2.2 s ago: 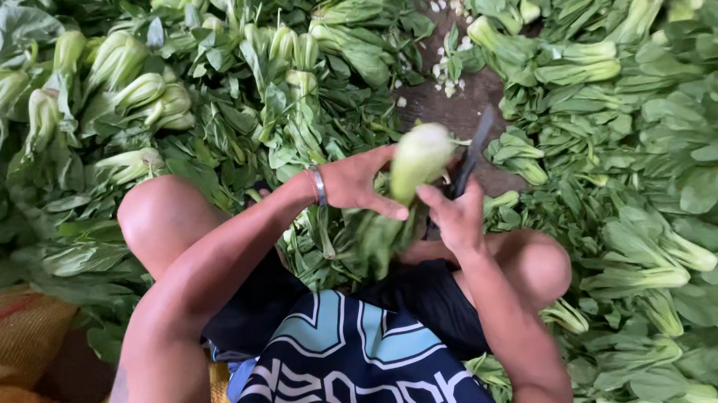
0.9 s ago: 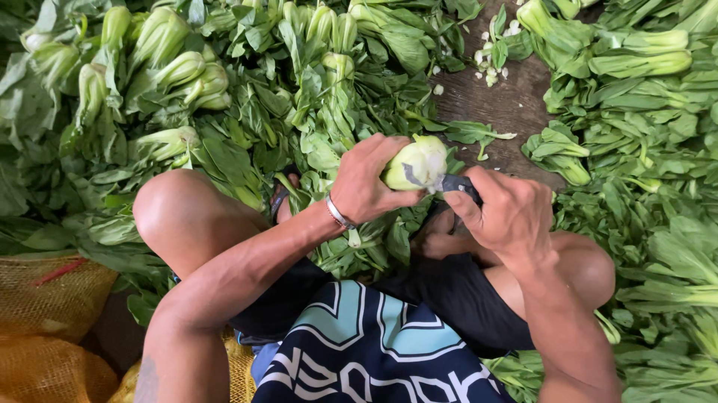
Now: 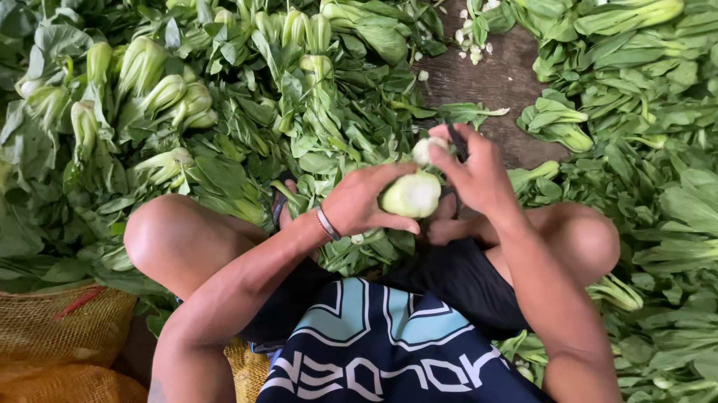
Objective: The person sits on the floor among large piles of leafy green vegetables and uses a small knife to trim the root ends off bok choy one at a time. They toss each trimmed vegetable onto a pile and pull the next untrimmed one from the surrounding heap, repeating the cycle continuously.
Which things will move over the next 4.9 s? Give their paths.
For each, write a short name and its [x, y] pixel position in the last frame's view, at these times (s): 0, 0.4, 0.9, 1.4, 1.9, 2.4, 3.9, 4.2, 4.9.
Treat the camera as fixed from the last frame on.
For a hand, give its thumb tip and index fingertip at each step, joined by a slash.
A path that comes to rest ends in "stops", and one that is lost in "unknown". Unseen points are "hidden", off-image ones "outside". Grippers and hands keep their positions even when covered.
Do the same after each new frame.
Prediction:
small black-handled knife: [455, 139] [440, 154] [443, 153] [467, 151] [411, 174] [411, 182] outside [511, 174] [497, 177]
bok choy with a round pale base: [409, 196] [407, 175] [394, 154] [420, 193] [381, 144] [393, 161] hidden hidden hidden
large broad-leaved bok choy: [230, 190] [230, 190] [230, 190] [230, 190] [230, 190] [230, 190] hidden hidden [192, 196]
left hand: [414, 231]/[410, 168] [408, 198]/[406, 159] [401, 167]/[384, 136] [399, 191]/[390, 127] [405, 169]/[373, 119] [397, 182]/[383, 136] [322, 222]/[314, 187] [274, 166]/[248, 142] [215, 173]/[150, 205]
right hand: [430, 149]/[432, 136] [410, 191]/[414, 158] [403, 191]/[425, 141] [435, 214]/[427, 163] [414, 192]/[424, 156] [411, 194]/[424, 162] outside [512, 194]/[509, 172] [492, 189]/[491, 164]

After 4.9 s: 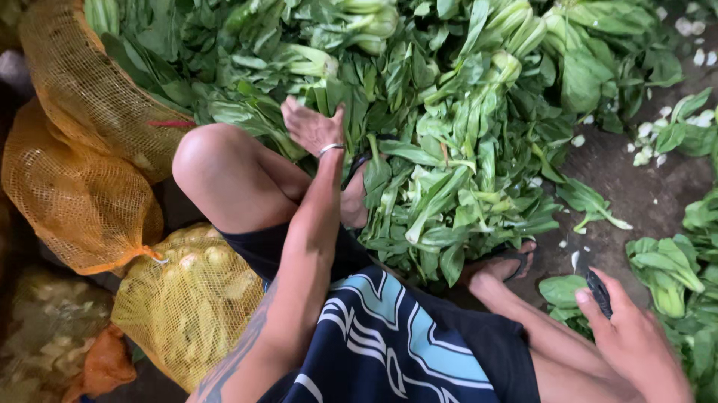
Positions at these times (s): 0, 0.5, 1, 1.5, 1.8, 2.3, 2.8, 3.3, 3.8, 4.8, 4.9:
small black-handled knife: [596, 288] [596, 293] [574, 233] [677, 271] [576, 254] [524, 273] [514, 281] [571, 285] [538, 259] [503, 267] [502, 272]
large broad-leaved bok choy: [326, 106] [338, 121] [500, 166] [597, 217] [545, 257] [525, 243] [506, 255] [506, 266] [509, 267] [487, 246] [487, 248]
left hand: [347, 97]/[282, 87] [345, 108]/[326, 115] [427, 159]/[439, 147] [419, 165]/[394, 132] [517, 282]/[541, 214] [498, 267]/[521, 211] [487, 269]/[503, 224] [485, 296]/[520, 232] [482, 294]/[506, 241] [477, 278]/[491, 256] [472, 282]/[489, 262]
right hand: [584, 295]/[597, 272] [582, 298]/[595, 274] [554, 262]/[559, 211] [607, 255]/[639, 239] [522, 279]/[550, 232] [524, 286]/[544, 266] [511, 288]/[536, 278] [547, 286]/[560, 260] [484, 289]/[525, 260] [497, 279]/[531, 277] [497, 282]/[533, 281]

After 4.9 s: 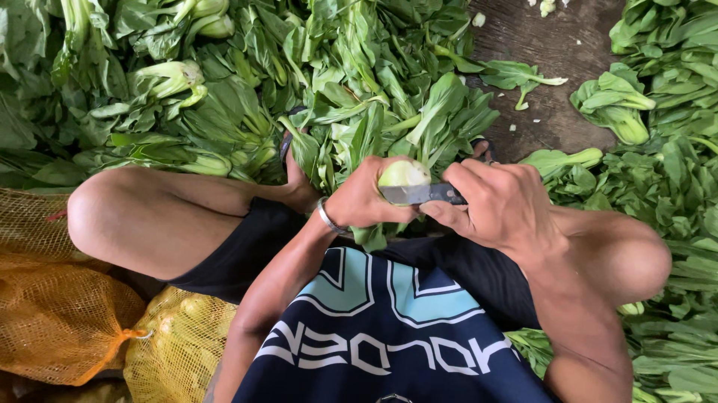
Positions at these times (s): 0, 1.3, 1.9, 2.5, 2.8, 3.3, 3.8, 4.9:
small black-handled knife: [426, 194] outside outside [709, 256] [713, 232] [515, 163] [486, 164] [522, 177]
small thin bok choy: hidden hidden hidden hidden [448, 122] [442, 129] [460, 149] [459, 172]
left hand: [413, 216]/[420, 188] [397, 207]/[398, 169] [449, 138]/[436, 96] [434, 158]/[454, 154] [435, 137]/[470, 121] [465, 159]/[447, 95] [461, 175]/[471, 136] [465, 194]/[469, 169]
right hand: [423, 206]/[460, 187] outside outside outside outside [498, 175]/[512, 150] [483, 171]/[499, 165] [485, 190]/[508, 150]

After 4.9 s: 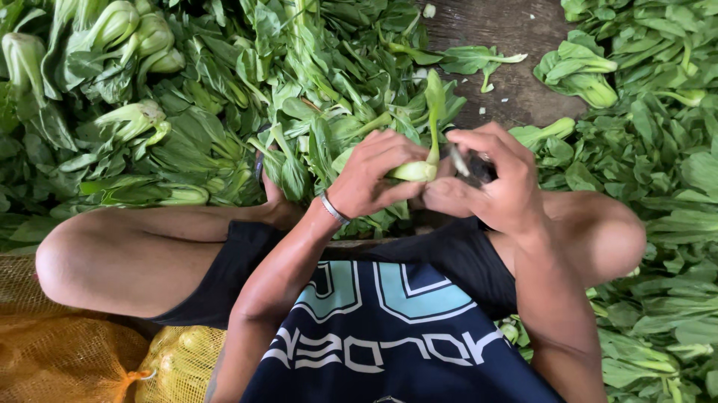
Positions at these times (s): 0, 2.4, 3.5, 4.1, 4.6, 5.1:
small black-handled knife: [471, 165] [595, 119] [413, 187] [444, 171] [436, 155] [445, 160]
slender bok choy: [110, 27] [80, 56] [388, 171] [389, 186] [411, 181] [424, 199]
left hand: [423, 189]/[421, 164] [157, 42]/[118, 3] [394, 197]/[396, 157] [399, 213]/[401, 174] [397, 173]/[402, 161] [388, 152]/[389, 139]
right hand: [438, 183]/[454, 140] [575, 101]/[582, 81] [403, 201]/[422, 164] [422, 201]/[430, 153] [422, 186]/[429, 151] [436, 186]/[440, 159]

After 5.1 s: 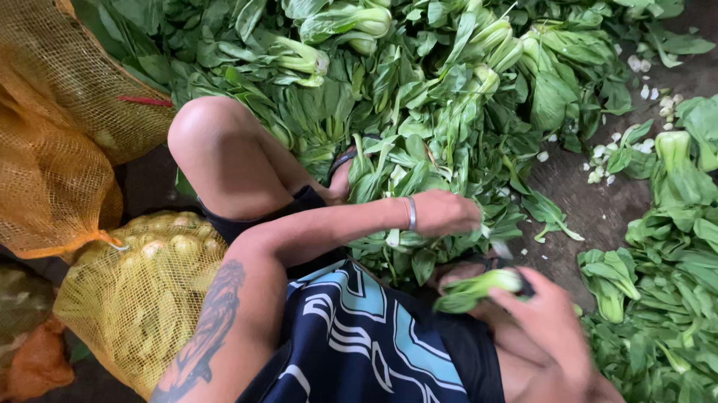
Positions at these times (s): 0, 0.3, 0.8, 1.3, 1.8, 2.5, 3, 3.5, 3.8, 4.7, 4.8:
small black-handled knife: [516, 274] [564, 305] [684, 381] [668, 343] [548, 264] [560, 282] [526, 263] [519, 278] [557, 280] hidden hidden
plump leafy bok choy: [357, 22] [357, 22] outside outside [504, 241] [484, 237] [503, 237] [491, 254] [491, 258] hidden hidden
left hand: [471, 234]/[475, 224] [430, 187]/[434, 170] [378, 26]/outside outside [490, 279]/[518, 214] [502, 241]/[511, 238] [495, 268]/[521, 233] [471, 277]/[512, 246] [481, 284]/[522, 240] [396, 228]/[392, 223] [390, 203]/[384, 198]
right hand: [497, 288]/[509, 271] [680, 321]/[679, 304] outside [645, 315]/[645, 300] [507, 261]/[539, 246] [524, 273]/[521, 267] [527, 270]/[532, 266] [515, 283]/[529, 283] [555, 282]/[547, 275] [578, 310]/[575, 296] [610, 319]/[600, 305]

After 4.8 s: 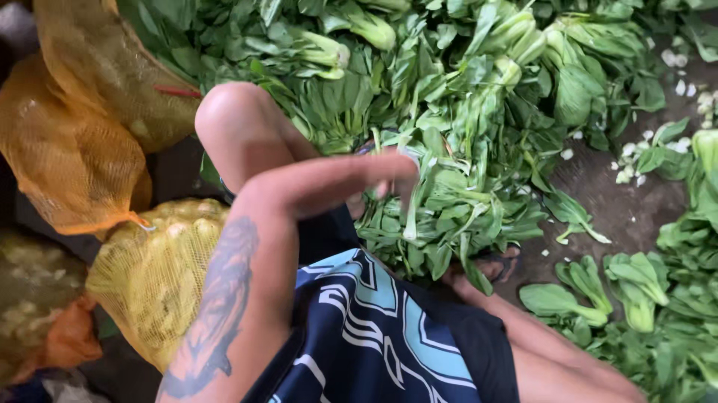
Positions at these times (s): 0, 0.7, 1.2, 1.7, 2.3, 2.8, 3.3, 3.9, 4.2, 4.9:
small black-handled knife: hidden [659, 339] [602, 268] [557, 238] [539, 233] [532, 232] [532, 230] [536, 249] [515, 243] [556, 248]
long loose-stalked bok choy: [317, 52] [324, 61] [487, 125] [506, 233] [472, 212] [476, 225] [482, 222] [466, 224] stops
left hand: [405, 196]/[400, 192] [330, 66]/[331, 38] [476, 157]/[499, 110] [493, 255]/[520, 225] [497, 207]/[517, 195] [495, 231]/[521, 198] [488, 233]/[525, 200] [485, 214]/[497, 222] [484, 225]/[497, 234] [486, 193]/[516, 217]
right hand: [633, 315]/[623, 302] [702, 317]/[668, 314] [556, 247]/[604, 226] [515, 252]/[548, 223] [524, 239]/[546, 233] [523, 233]/[543, 249] [539, 231]/[556, 250] [516, 253]/[544, 246] [516, 248]/[530, 258] [561, 250]/[564, 254]

